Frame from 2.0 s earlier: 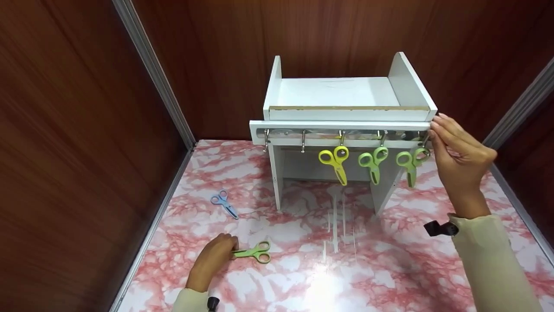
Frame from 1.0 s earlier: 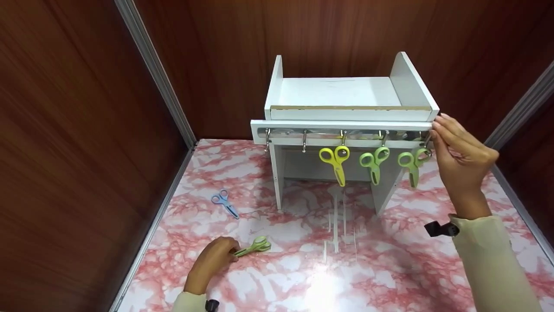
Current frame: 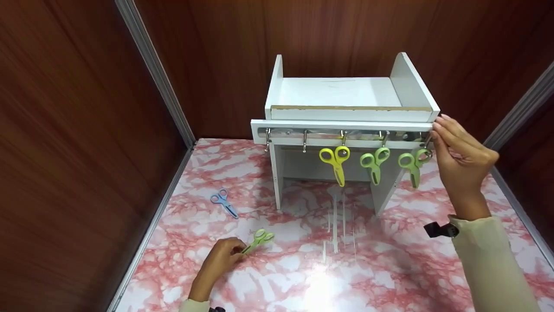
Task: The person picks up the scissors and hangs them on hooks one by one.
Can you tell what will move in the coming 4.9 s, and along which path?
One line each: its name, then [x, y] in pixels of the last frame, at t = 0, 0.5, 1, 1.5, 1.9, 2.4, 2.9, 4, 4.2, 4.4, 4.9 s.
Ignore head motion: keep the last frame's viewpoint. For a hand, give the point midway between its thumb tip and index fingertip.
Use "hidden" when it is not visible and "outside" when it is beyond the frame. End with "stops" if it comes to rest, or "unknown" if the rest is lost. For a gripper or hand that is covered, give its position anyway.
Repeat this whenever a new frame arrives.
light green scissors: [258, 240] [260, 235] [261, 229] [263, 225] [264, 223] [269, 223] [272, 219] [278, 214] [279, 210] [280, 207] [281, 202]
left hand: [252, 251] [259, 247] [262, 242] [264, 239] [267, 237] [273, 238] [277, 235] [284, 231] [284, 229] [285, 225] [288, 220]

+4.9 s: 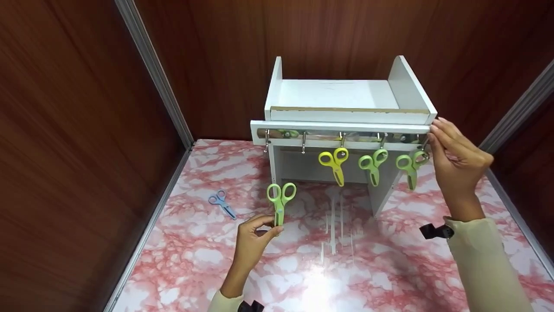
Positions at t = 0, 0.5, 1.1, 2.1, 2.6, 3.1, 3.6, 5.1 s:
light green scissors: [280, 203] [281, 196] [284, 187] [292, 179] [292, 174] [294, 172] stops
left hand: [287, 221] [288, 214] [292, 206] [299, 198] [301, 194] [302, 192] [302, 189] [303, 186]

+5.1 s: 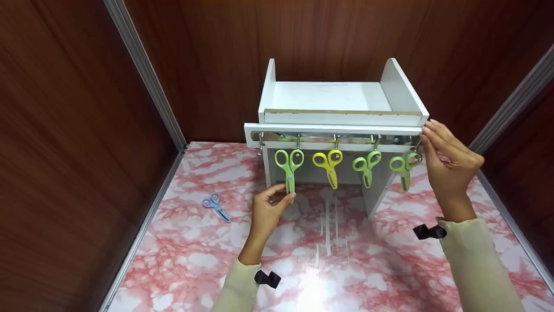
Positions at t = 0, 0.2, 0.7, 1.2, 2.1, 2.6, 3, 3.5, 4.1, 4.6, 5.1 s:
left hand: [298, 188] [298, 188] [300, 191] [302, 192] [303, 192] [295, 196] [288, 199] [278, 204] [266, 210] [256, 211] [249, 207]

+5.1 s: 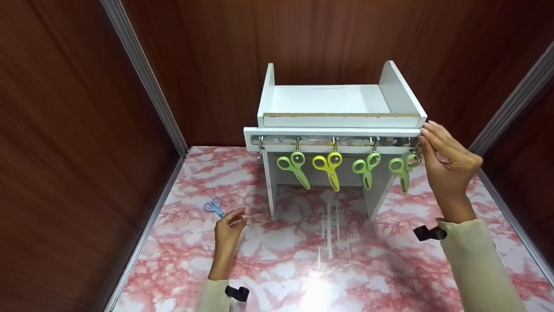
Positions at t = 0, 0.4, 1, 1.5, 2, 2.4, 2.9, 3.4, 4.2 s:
left hand: [250, 211] [246, 208] [236, 208] [232, 206] [231, 207] [236, 211] [235, 213] [230, 213] [225, 213]

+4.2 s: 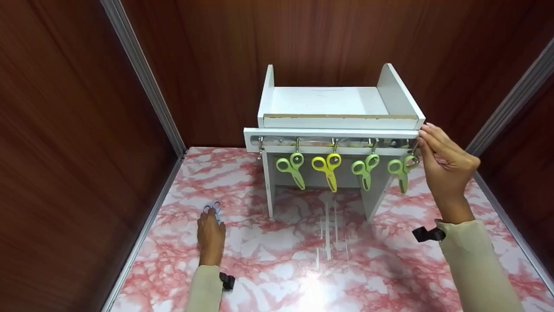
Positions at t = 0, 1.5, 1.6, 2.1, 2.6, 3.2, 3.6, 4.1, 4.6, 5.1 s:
light blue scissors: [216, 213] [220, 212] [220, 211] [223, 211] [225, 205] [228, 199] [230, 197] [230, 193] [233, 190] [234, 188]
left hand: [223, 214] [221, 225] [222, 225] [227, 223] [229, 217] [233, 212] [236, 211] [237, 207] [239, 205] [241, 202]

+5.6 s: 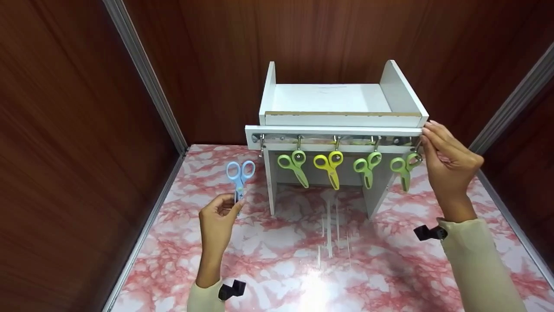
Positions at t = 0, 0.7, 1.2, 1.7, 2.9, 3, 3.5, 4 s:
light blue scissors: [240, 181] [244, 175] [248, 174] [250, 173] [255, 170] [255, 170] [257, 170] [264, 165]
left hand: [247, 196] [252, 191] [256, 188] [258, 186] [263, 185] [264, 186] [268, 190] unknown

